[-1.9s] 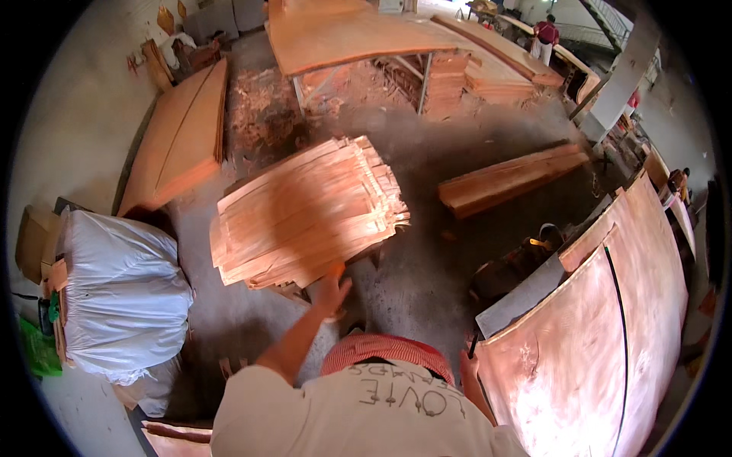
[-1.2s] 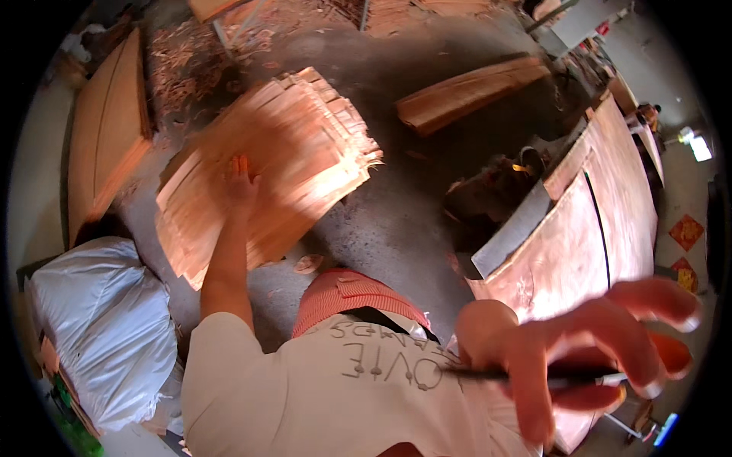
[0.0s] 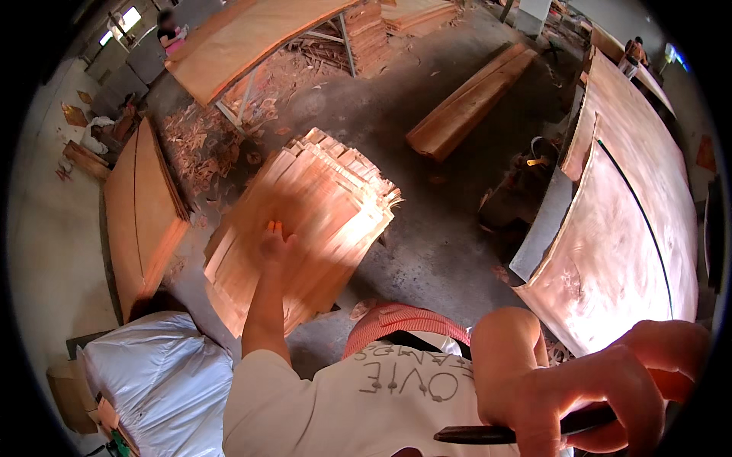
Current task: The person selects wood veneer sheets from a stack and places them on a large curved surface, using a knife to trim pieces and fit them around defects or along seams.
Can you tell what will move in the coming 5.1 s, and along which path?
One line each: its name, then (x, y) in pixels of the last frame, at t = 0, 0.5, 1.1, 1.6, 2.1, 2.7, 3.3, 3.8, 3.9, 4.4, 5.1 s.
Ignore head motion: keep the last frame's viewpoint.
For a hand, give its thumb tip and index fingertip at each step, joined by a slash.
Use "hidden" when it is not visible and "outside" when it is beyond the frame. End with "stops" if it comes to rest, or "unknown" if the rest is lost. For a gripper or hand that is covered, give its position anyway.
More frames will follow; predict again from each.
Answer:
black utility knife: (526, 431) (576, 328) (484, 292) (477, 291) (474, 290) (471, 297) (507, 332) (523, 362) (529, 360) (565, 355) (600, 296)
narrow veneer strip: (288, 219) (292, 223) (291, 218) (288, 216) (240, 200) (229, 160) (409, 165) (494, 196) (510, 175) (600, 226) (563, 245)
left hand: (291, 236)/(278, 224) (288, 230)/(282, 223) (283, 225)/(281, 224) (279, 222)/(277, 224) (228, 206)/(219, 204) (210, 169)/(206, 158) (408, 172)/(405, 162) (500, 173)/(504, 184) (514, 163)/(506, 165) (594, 220)/(600, 221) (559, 239)/(570, 234)

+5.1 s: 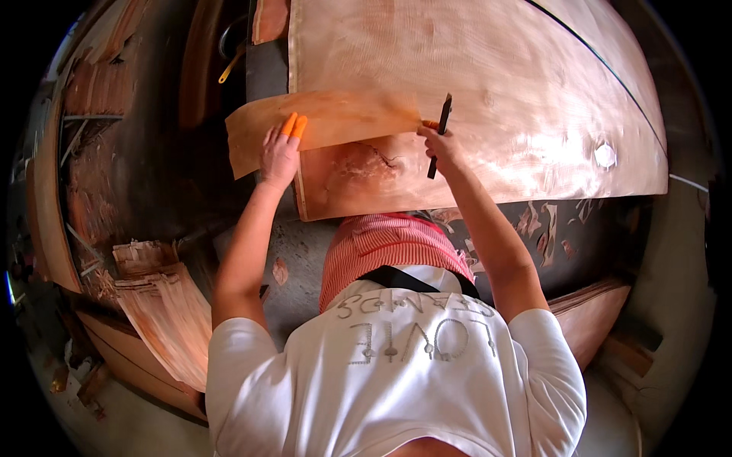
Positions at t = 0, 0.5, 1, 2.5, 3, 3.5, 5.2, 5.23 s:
black utility knife: (440, 135) (431, 166) (434, 153) (331, 146) (347, 141) (365, 135) (430, 140) (427, 143)
narrow veneer strip: (324, 123) (327, 157) (331, 155) (325, 160) stops
left hand: (294, 140)/(302, 119) (332, 190)/(324, 159) (337, 163)/(328, 137) (317, 147)/(312, 126) (337, 149)/(311, 125) (339, 149)/(311, 126) (355, 155)/(357, 133) (354, 155)/(357, 133)
right hand: (421, 128)/(420, 127) (418, 181)/(425, 176) (413, 162)/(420, 159) (356, 176)/(343, 153) (439, 171)/(407, 170) (396, 130)/(361, 134) (418, 152)/(424, 155) (415, 154)/(422, 156)

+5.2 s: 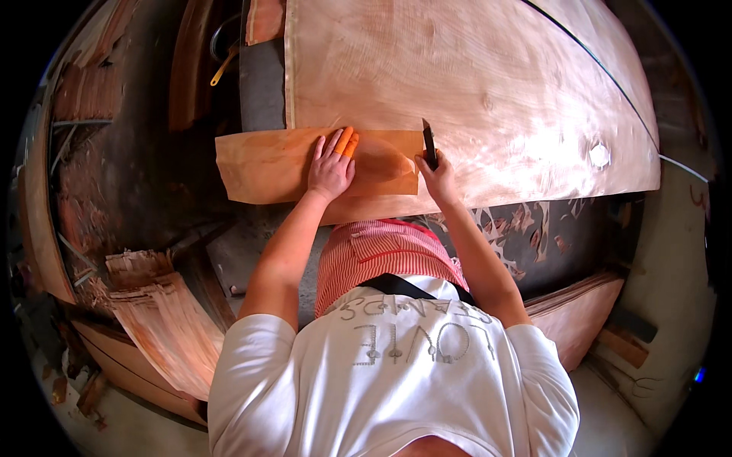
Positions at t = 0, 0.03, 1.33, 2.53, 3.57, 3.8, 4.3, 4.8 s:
black utility knife: (429, 144) (426, 147) (403, 168) (533, 189) (670, 198) (666, 175) hidden hidden
narrow veneer strip: (318, 165) (317, 165) (311, 103) outside stops
white tape strip: hidden hidden hidden hidden (682, 163) (666, 158) hidden hidden
left hand: (352, 161)/(354, 138) (352, 161)/(354, 138) (270, 74)/(261, 69) (384, 187)/(382, 164) (375, 158)/(355, 165) (377, 161)/(356, 165) (406, 154)/(370, 158) (417, 152)/(377, 158)
right hand: (417, 157)/(423, 160) (415, 159)/(421, 161) (405, 157)/(394, 157) (527, 184)/(522, 183) (671, 189)/(671, 188) (677, 169)/(677, 169) unknown

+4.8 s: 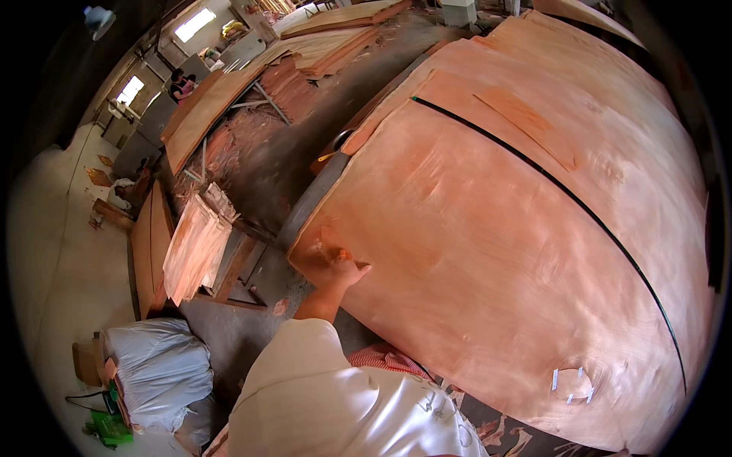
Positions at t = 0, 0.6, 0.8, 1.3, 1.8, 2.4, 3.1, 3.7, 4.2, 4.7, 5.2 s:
black utility knife: hidden (609, 429) (582, 441) (379, 362) (366, 288) (376, 282) (378, 304) (352, 269) (341, 230) (339, 236) (365, 253)
white tape strip: hidden hidden (556, 412) (440, 345) (349, 280) (345, 301) (361, 295) (336, 259) (326, 226) (340, 232) (355, 239)
left hand: (369, 268)/(349, 257) (362, 265)/(352, 259) (347, 260)/(344, 258) (340, 273)/(346, 265) (337, 283)/(349, 271) (341, 285)/(355, 275) (337, 286)/(350, 273) (322, 250)/(326, 233) (323, 247)/(326, 232) (324, 251)/(328, 231) (336, 245)/(343, 236)

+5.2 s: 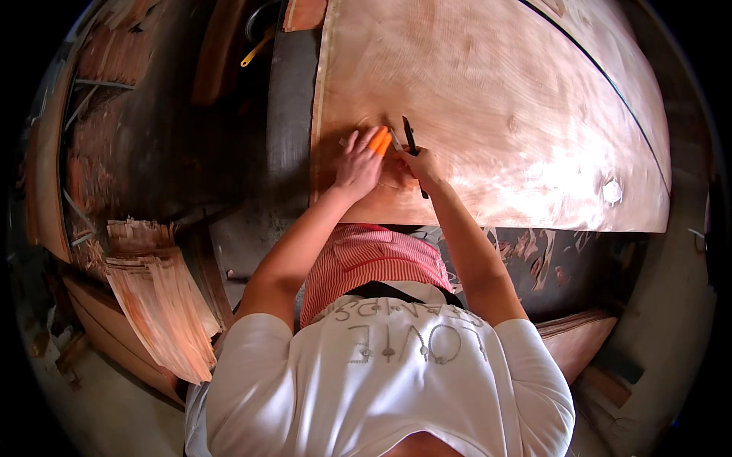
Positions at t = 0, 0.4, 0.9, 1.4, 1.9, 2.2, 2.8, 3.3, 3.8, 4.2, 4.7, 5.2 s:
black utility knife: (413, 149) (421, 146) (401, 187) (386, 223) (361, 202) (363, 197) (377, 296) (395, 227) (334, 129) (335, 157) (356, 110) (358, 127)
long black strip with green tip: (600, 69) (600, 69) (600, 69) (600, 69) (600, 69) (600, 69) (600, 69) (600, 69) (600, 69) (466, 4) outside outside
white tape strip: (395, 138) (387, 161) (379, 187) (371, 214) (347, 196) (348, 202) (349, 212) hidden hidden hidden hidden hidden
left hand: (383, 160)/(384, 143) (383, 159)/(388, 140) (382, 217)/(387, 192) (328, 209)/(333, 171) (329, 199)/(337, 177) (329, 203)/(343, 194) (334, 169)/(335, 127) (313, 191)/(322, 177) (341, 1)/outside (316, 5)/(313, 5) (259, 6)/(252, 12) outside
right hand: (398, 151)/(399, 156) (413, 159)/(417, 168) (398, 196)/(403, 201) (374, 221)/(369, 223) (348, 200)/(345, 202) (350, 199)/(347, 202) (376, 287)/(368, 286) (386, 229)/(388, 219) (340, 136)/(356, 114) (330, 162)/(354, 151) (354, 118)/(373, 106) (356, 136)/(375, 121)

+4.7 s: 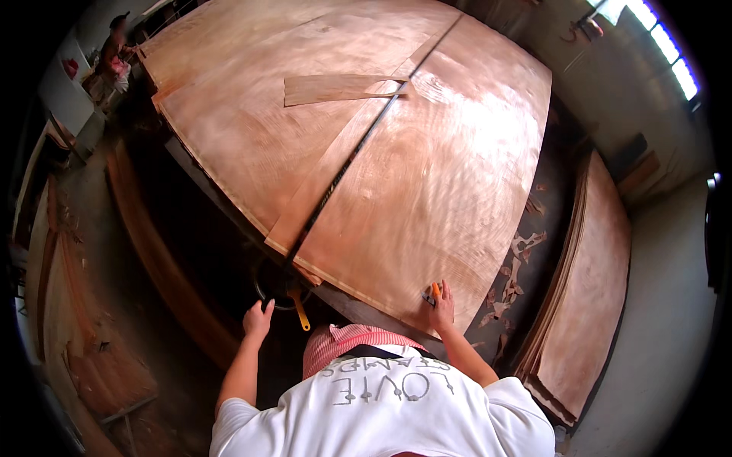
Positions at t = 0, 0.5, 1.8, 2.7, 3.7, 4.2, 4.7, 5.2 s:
black utility knife: (429, 298) (439, 304) (481, 322) (435, 320) (540, 401) (575, 410) (585, 424) (587, 434)
large veneer sheet: (440, 183) (440, 183) (492, 258) (574, 243) (634, 349) (628, 338) (632, 364) (632, 394)
long black strip with green tip: (360, 146) (325, 126) (374, 325) (415, 337) (513, 404) (548, 424) (566, 436) (570, 444)
left hand: (272, 301)/(265, 308) (268, 214)/(258, 226) (383, 344)/(381, 349) (430, 358)/(424, 344) (485, 377)/(480, 370) (503, 351)/(491, 361) (523, 363)/(515, 371) (536, 391)/(535, 390)
right hand: (434, 303)/(435, 287) (444, 308)/(443, 292) (484, 310)/(484, 303) (427, 325)/(433, 319) (546, 391)/(543, 394) (569, 407)/(568, 406) (581, 421)/(580, 422) (586, 432)/(585, 433)

